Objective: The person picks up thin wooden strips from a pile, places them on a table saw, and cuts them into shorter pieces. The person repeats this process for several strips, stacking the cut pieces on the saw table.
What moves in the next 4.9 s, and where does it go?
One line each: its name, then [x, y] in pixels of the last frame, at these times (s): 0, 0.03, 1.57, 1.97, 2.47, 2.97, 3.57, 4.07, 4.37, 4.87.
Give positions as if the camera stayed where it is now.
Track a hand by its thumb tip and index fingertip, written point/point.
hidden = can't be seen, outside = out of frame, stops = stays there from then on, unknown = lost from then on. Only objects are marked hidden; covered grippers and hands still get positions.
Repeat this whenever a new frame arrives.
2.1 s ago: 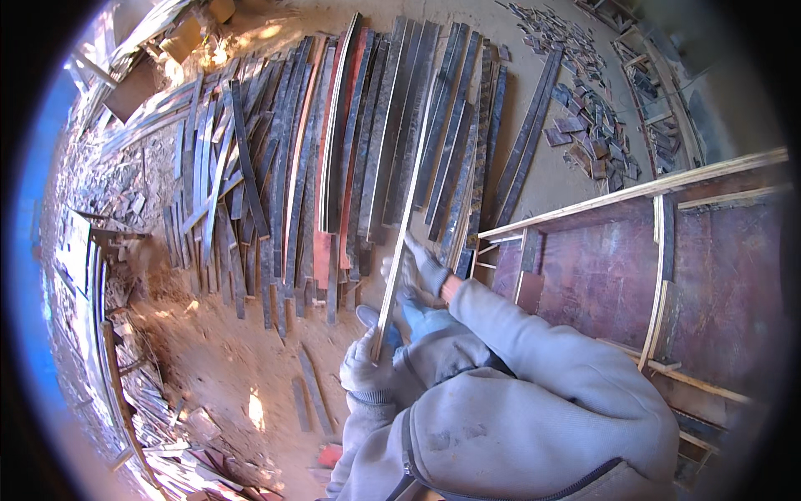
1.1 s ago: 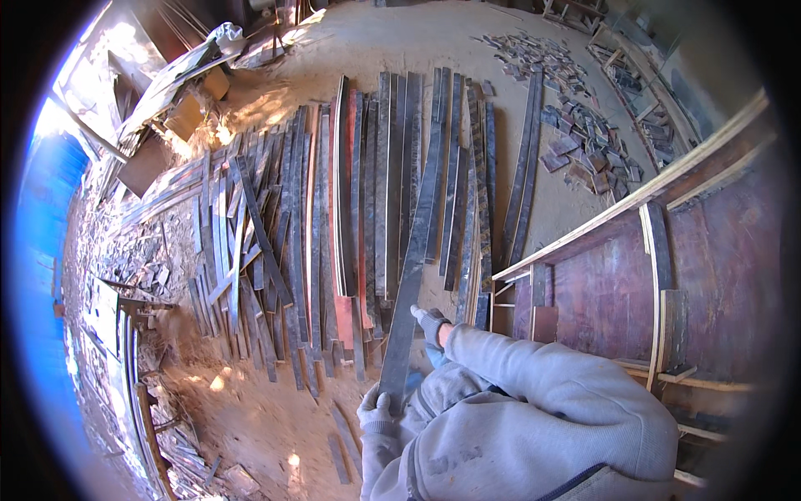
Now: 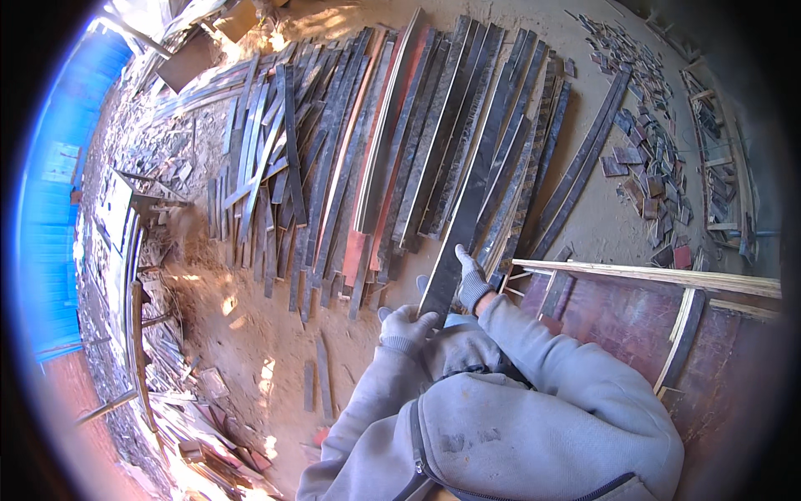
long dark plywood strip: [471, 200] [470, 200] [500, 134] [500, 134] [500, 134] [500, 134] hidden hidden hidden hidden
long black plywood strip: [383, 123] [383, 123] [369, 165] [354, 157] [308, 178] [303, 287] [270, 307] [212, 341] [170, 352] [123, 341]
left hand: [434, 316]/[428, 316] [435, 317]/[427, 317] [368, 336]/[362, 333] [373, 331]/[368, 329] [354, 300]/[355, 295] [307, 429]/[294, 424] [195, 421]/[187, 422] [171, 404]/[157, 404] [163, 409]/[157, 411] [149, 407]/[146, 406]
right hand: [461, 244]/[446, 254] [462, 245]/[446, 257] [371, 222]/[382, 231] [367, 235]/[371, 243] [352, 296]/[356, 310] [367, 214]/[344, 242] [284, 236]/[290, 246] [223, 270]/[232, 279] [159, 295]/[171, 296] [113, 303]/[120, 295]

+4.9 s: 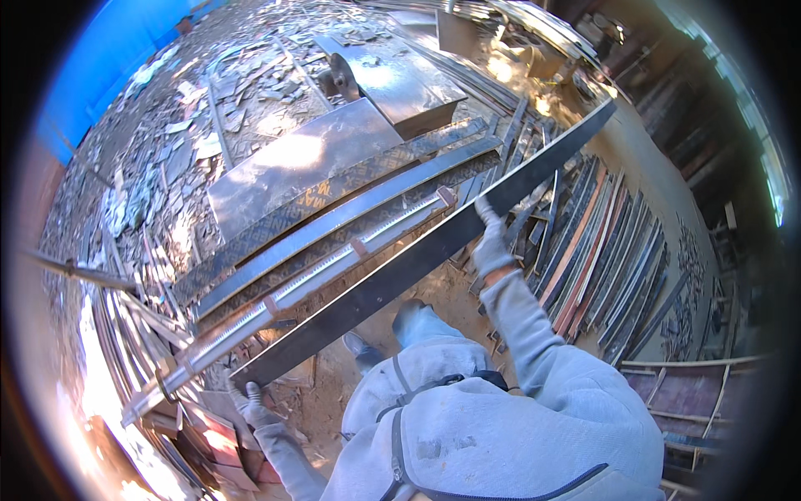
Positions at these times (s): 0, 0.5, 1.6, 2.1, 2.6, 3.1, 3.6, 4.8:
long black plywood strip: [423, 254] [505, 113] [397, 171] [385, 181] [391, 177] [408, 196] [406, 211] hidden
bundle of dark plywood strips: [332, 207] [332, 207] [332, 207] [375, 196] [383, 196] [397, 216] [393, 230] [321, 272]
left hand: [253, 379]/[231, 369] [426, 240]/[425, 201] [309, 244]/[296, 207] [298, 243]/[291, 215] [296, 242]/[289, 216] [323, 260]/[317, 234] [321, 265]/[319, 241] [342, 257]/[340, 232]
right hand: [482, 194]/[478, 192] [490, 99]/[506, 88] [451, 143]/[438, 135] [445, 158]/[435, 143] [438, 153]/[432, 150] [468, 170]/[454, 158] [480, 179]/[470, 170] [493, 187]/[473, 173]

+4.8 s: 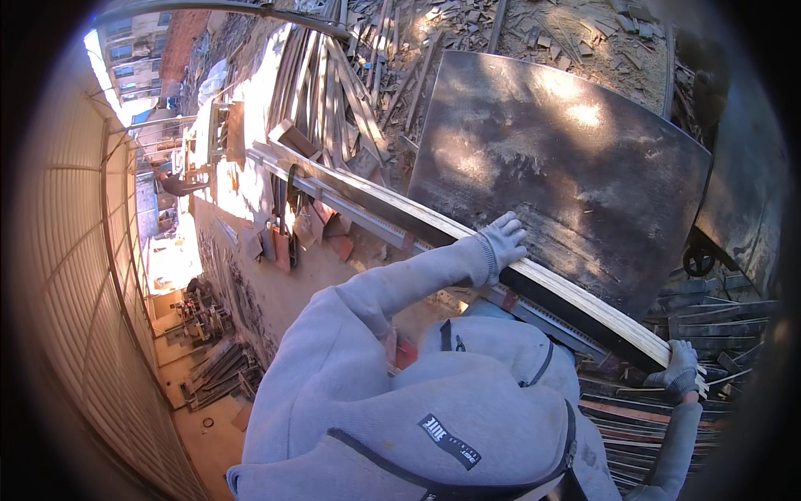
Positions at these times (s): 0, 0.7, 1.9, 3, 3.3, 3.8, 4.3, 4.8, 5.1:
bundle of dark plywood strips: [482, 248] [513, 199] [488, 152] [597, 184] [596, 185] [596, 184] [601, 183] stops
left hand: [498, 277]/[526, 251] [483, 204]/[510, 175] [579, 211]/[598, 180] [549, 186]/[580, 139] [550, 191]/[581, 139] [549, 181]/[575, 146] [548, 186]/[576, 142] stops
right hand: [650, 382]/[670, 347] [661, 324]/[681, 302] [708, 272]/[694, 255] [684, 243]/[685, 233] [685, 245]/[685, 236] [693, 250]/[693, 241] [682, 262]/[682, 257] [678, 253]/[682, 247] [667, 252]/[679, 251]

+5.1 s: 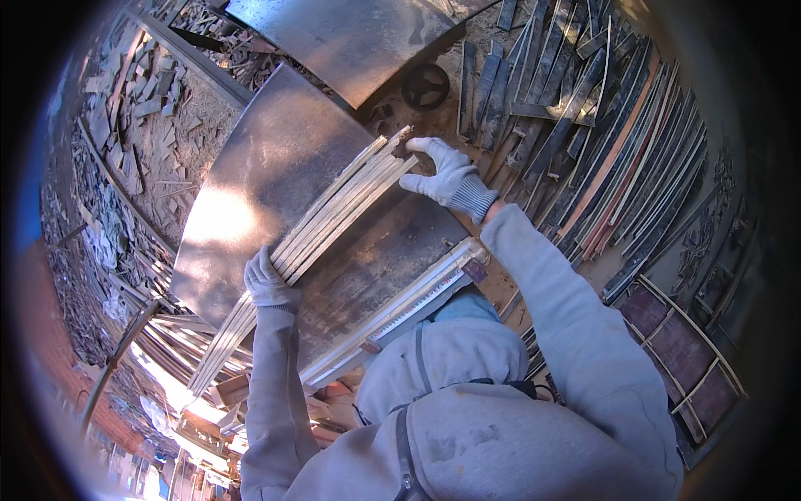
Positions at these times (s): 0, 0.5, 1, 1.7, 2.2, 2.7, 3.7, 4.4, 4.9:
bundle of dark plywood strips: [300, 247] [302, 242] [305, 241] [299, 253] [309, 255] [294, 248] [296, 248] [279, 236] [261, 235]
metal sliding saw table with fence: [307, 219] [307, 219] [307, 219] [307, 219] [307, 219] [307, 219] [307, 219] [289, 195] [274, 191]
left hand: [306, 273]/[262, 244] [296, 279]/[260, 245] [302, 277]/[265, 249] [308, 278]/[264, 242] [297, 278]/[276, 249] [295, 271]/[262, 242] [291, 270]/[264, 241] [293, 256]/[261, 226] [279, 247]/[236, 229]
right hand: [402, 174]/[411, 146] [390, 185]/[405, 165] [384, 191]/[408, 160] [392, 141]/[387, 133] [331, 237]/[305, 188] [337, 191]/[334, 157] [397, 137]/[402, 125] [324, 193]/[308, 177] [326, 187]/[303, 157]

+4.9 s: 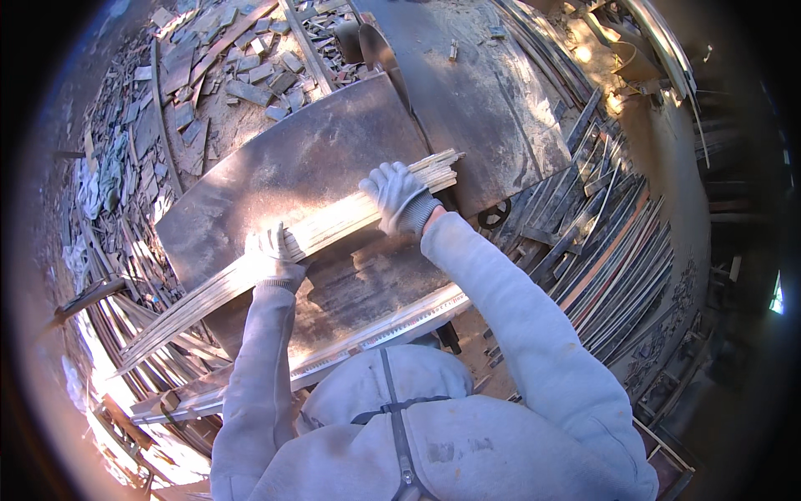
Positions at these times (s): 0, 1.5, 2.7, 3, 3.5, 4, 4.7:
bundle of dark plywood strips: [304, 235] [299, 221] [294, 212] [291, 210] [291, 207] [296, 201] [331, 306]
metal sliding saw table with fence: [313, 213] [314, 201] [312, 196] [309, 194] [308, 191] [309, 190] [330, 286]
left hand: [308, 257]/[284, 220] [295, 244]/[270, 216] [290, 235]/[264, 211] [291, 234]/[263, 209] [289, 232]/[262, 207] [284, 229]/[256, 207] [309, 320]/[290, 308]
right hand: [378, 220]/[372, 188] [363, 208]/[364, 176] [355, 204]/[359, 168] [354, 203]/[358, 168] [351, 197]/[346, 158] [351, 199]/[349, 164] [362, 287]/[364, 276]

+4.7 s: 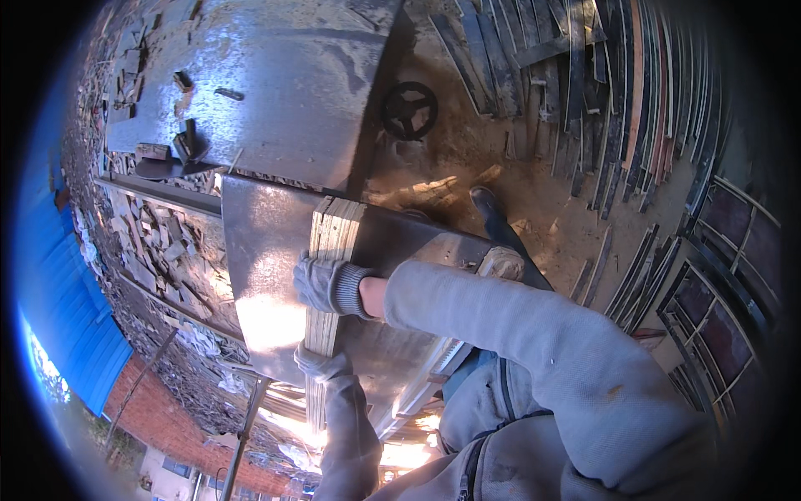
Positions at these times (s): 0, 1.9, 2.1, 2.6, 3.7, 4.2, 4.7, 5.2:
bundle of dark plywood strips: [323, 319] outside outside [415, 348] [384, 358] [373, 325] [370, 330] [361, 324]
metal sliding saw table with fence: [338, 288] [315, 260] stops
left hand: [334, 334]/[305, 339] outside outside/[424, 485] [415, 417]/[400, 391] [368, 388]/[365, 366] [353, 381]/[348, 357] [363, 378]/[348, 357] [349, 373]/[333, 356]
right hand: [315, 296]/[312, 282] [503, 466]/[470, 433] unknown

